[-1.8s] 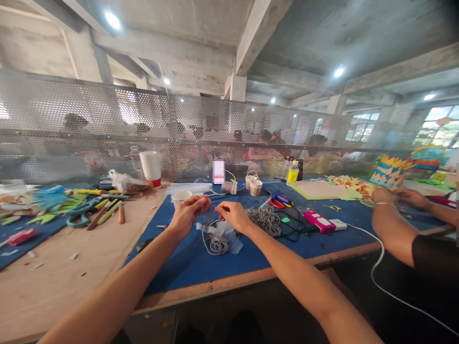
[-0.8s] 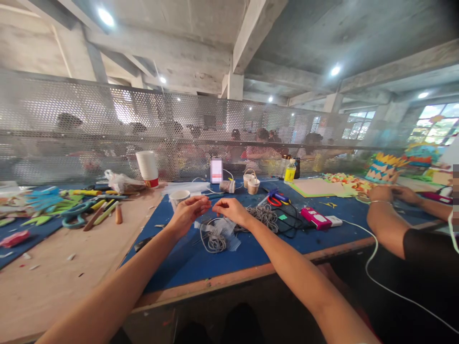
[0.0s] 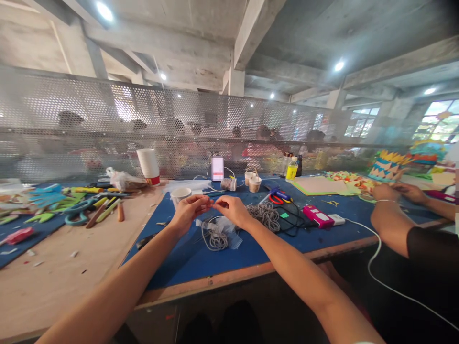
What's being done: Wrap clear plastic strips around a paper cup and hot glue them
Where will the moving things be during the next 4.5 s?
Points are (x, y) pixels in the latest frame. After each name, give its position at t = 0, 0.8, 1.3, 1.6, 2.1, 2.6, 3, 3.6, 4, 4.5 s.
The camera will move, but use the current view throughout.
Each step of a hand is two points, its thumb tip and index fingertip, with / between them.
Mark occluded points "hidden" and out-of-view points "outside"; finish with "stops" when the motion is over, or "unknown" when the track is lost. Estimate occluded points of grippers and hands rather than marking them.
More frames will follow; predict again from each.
left hand: (210, 198)/(209, 198) (206, 202)/(209, 201) (206, 201)/(209, 201) (203, 194)/(209, 197) (215, 204)/(215, 203) (217, 204)/(215, 205) (216, 204)/(214, 206) (215, 204)/(212, 204) (215, 203)/(211, 203) (215, 202)/(213, 200)

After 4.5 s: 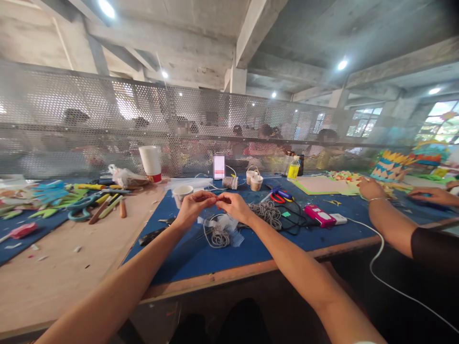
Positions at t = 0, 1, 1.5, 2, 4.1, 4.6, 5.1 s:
small paper cup: (182, 194) (182, 194) (182, 194) (182, 194) (182, 194) (181, 196) (200, 203)
thin clear plastic strip: (217, 200) (216, 199) (215, 199) (215, 201) (213, 187) (201, 182) (206, 187)
left hand: (217, 200)/(215, 198) (209, 192)/(213, 196) (214, 201)/(217, 200) (212, 203)/(214, 204) unknown
right hand: (215, 203)/(214, 204) (216, 201)/(215, 201) (219, 202)/(217, 201) (218, 204)/(217, 203) (215, 185)/(214, 187) (202, 182)/(201, 184) (210, 183)/(209, 185)

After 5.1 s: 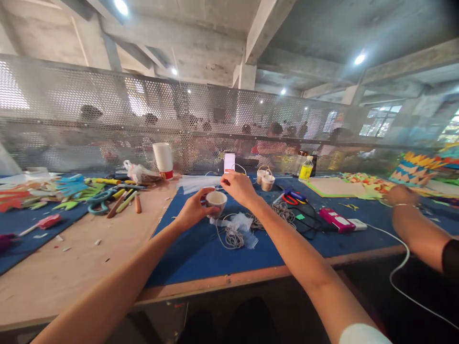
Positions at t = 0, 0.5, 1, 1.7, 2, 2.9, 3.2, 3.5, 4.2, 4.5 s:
small paper cup: (216, 203) (217, 204) (216, 204) (213, 204) (212, 203) (195, 193) (198, 190) stops
thin clear plastic strip: (219, 186) (218, 188) (217, 188) (215, 187) (216, 189) (227, 189) (224, 192) (218, 199) (212, 196) (215, 194)
left hand: (219, 208)/(216, 191) (220, 208)/(216, 193) (219, 208)/(215, 193) (219, 207)/(214, 193) (219, 207)/(213, 191) (200, 196)/(193, 183) (205, 188)/(206, 181) (219, 202)/(218, 201) (206, 193)/(206, 193) (207, 196)/(207, 195)
right hand: (224, 182)/(223, 184) (221, 184)/(220, 187) (219, 185)/(219, 187) (217, 184)/(218, 187) (219, 186)/(220, 189) (229, 187)/(230, 190) (225, 191)/(225, 193) (219, 201)/(218, 202) (217, 201)/(218, 201) (224, 195)/(222, 196)

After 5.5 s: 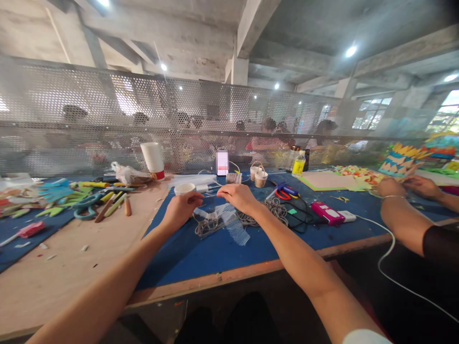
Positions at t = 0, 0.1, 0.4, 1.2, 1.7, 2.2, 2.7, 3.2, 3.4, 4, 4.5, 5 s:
thin clear plastic strip: (209, 195) (211, 195) (209, 196) (212, 196) (212, 197) (210, 195) (210, 194) (214, 185) (213, 184) (216, 185) (209, 192) (208, 197)
left hand: (202, 200)/(203, 199) (203, 200)/(204, 198) (203, 200)/(203, 203) (210, 204)/(210, 206) (211, 205)/(210, 206) (208, 199)/(207, 202) (205, 195)/(207, 200) (193, 193)/(194, 197) (190, 188)/(192, 193) (201, 194)/(200, 193) (206, 196)/(207, 199) (210, 200)/(211, 205)
right hand: (218, 195)/(217, 196) (219, 193)/(217, 195) (217, 195)/(215, 194) (217, 188)/(213, 185) (219, 187)/(213, 186) (219, 184)/(215, 187) (218, 184)/(216, 187) (237, 172)/(235, 174) (237, 173)/(234, 174) (234, 173)/(231, 173) (215, 188)/(211, 188) (212, 197)/(211, 199)

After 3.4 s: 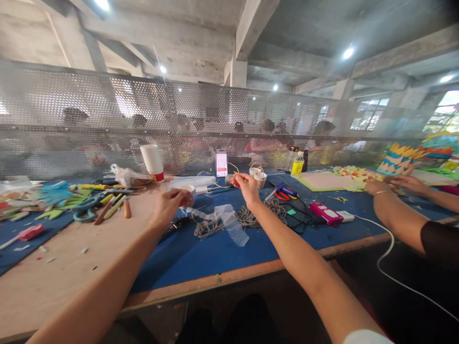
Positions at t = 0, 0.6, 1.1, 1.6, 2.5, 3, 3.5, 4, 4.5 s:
thin clear plastic strip: (212, 185) (215, 187) (208, 194) (208, 198) (206, 202) (207, 204) (208, 199) (214, 196) (213, 198)
left hand: (190, 190)/(191, 194) (200, 196)/(199, 195) (206, 197)/(206, 200) (209, 201)/(210, 207) (204, 203)/(204, 206) (206, 208)/(205, 210) (206, 203)/(207, 203) (210, 207)/(217, 204) (215, 210)/(214, 210)
right hand: (236, 174)/(234, 176) (233, 175)/(230, 174) (215, 189)/(211, 190) (212, 199)/(210, 200) (208, 202)/(208, 204) (208, 203)/(210, 206) (209, 196)/(210, 199) (213, 187)/(214, 191) (211, 188)/(213, 190)

